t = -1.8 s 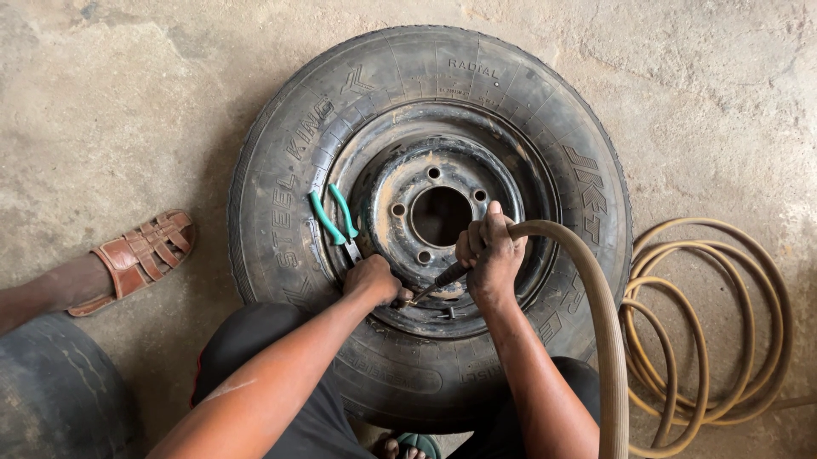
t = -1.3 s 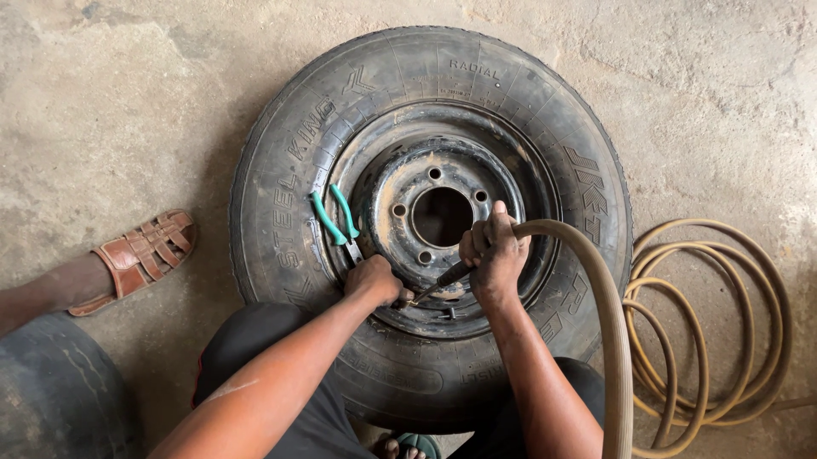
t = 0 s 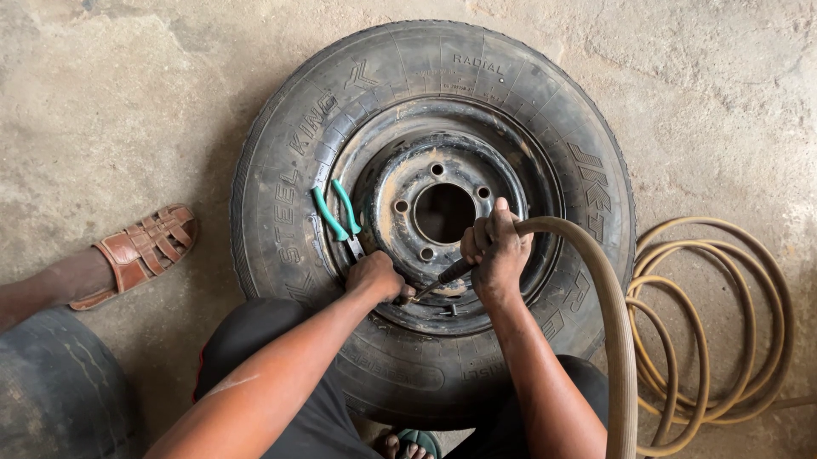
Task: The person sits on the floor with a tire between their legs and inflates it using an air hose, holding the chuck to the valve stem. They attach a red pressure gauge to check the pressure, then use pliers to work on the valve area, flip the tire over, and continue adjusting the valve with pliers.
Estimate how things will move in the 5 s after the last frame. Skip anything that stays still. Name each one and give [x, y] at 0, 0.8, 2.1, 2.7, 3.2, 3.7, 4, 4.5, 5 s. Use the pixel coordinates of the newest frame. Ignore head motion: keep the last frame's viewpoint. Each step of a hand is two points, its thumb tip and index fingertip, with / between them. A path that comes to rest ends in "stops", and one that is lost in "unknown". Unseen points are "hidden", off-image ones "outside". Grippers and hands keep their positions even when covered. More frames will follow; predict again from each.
left hand: [393, 291]/[385, 288] [392, 291]/[386, 286] [397, 291]/[389, 288] [413, 292]/[387, 287] [399, 290]/[388, 287] [409, 290]/[388, 286] [410, 290]/[387, 287] [398, 287]/[387, 284] [404, 292]/[389, 290]

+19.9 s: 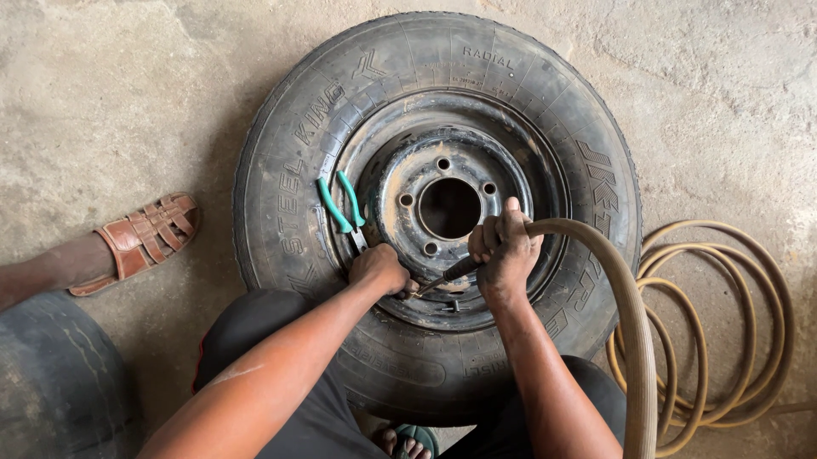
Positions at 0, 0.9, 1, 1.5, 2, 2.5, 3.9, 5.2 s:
tan air hose with chuck: [536, 227] [541, 230] [541, 231] [544, 232] [544, 231] [543, 232] [551, 241] [554, 247]
left hand: [399, 282]/[388, 278] [398, 283]/[389, 278] [395, 283]/[391, 279] [397, 282]/[392, 277] [402, 280]/[392, 276] [395, 278]/[390, 274] [411, 273]/[384, 262] [425, 278]/[398, 264]
right hand: [512, 202]/[511, 242] [519, 203]/[513, 242] [519, 203]/[515, 244] [522, 205]/[517, 246] [522, 204]/[517, 245] [521, 206]/[515, 246] [526, 210]/[519, 248] [535, 218]/[525, 256]

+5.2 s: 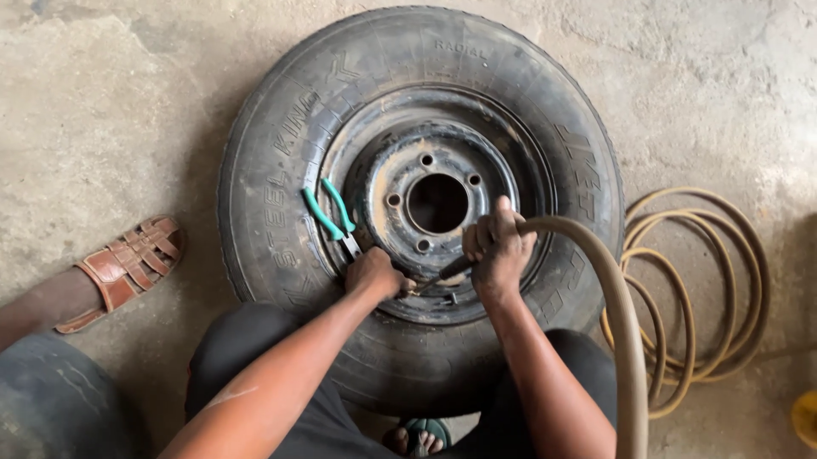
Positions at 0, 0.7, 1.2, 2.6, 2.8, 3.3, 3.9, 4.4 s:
tan air hose with chuck: [527, 224] outside outside outside outside outside [616, 255] [614, 227]
red pressure gauge: hidden [536, 408] [609, 377] [619, 338] outside outside [637, 208] [629, 183]
left hand: [413, 284]/[384, 275] [404, 269]/[381, 259] [407, 250]/[393, 246] [437, 253]/[391, 247] [436, 260]/[390, 246] [424, 254]/[392, 247] [416, 248]/[382, 247] [418, 253]/[354, 221]
right hand: [504, 200]/[502, 240] [586, 406]/[591, 402] [581, 404]/[592, 386] [535, 313]/[545, 321] [539, 455]/[543, 435] outside [577, 207]/[562, 246] [573, 186]/[560, 222]

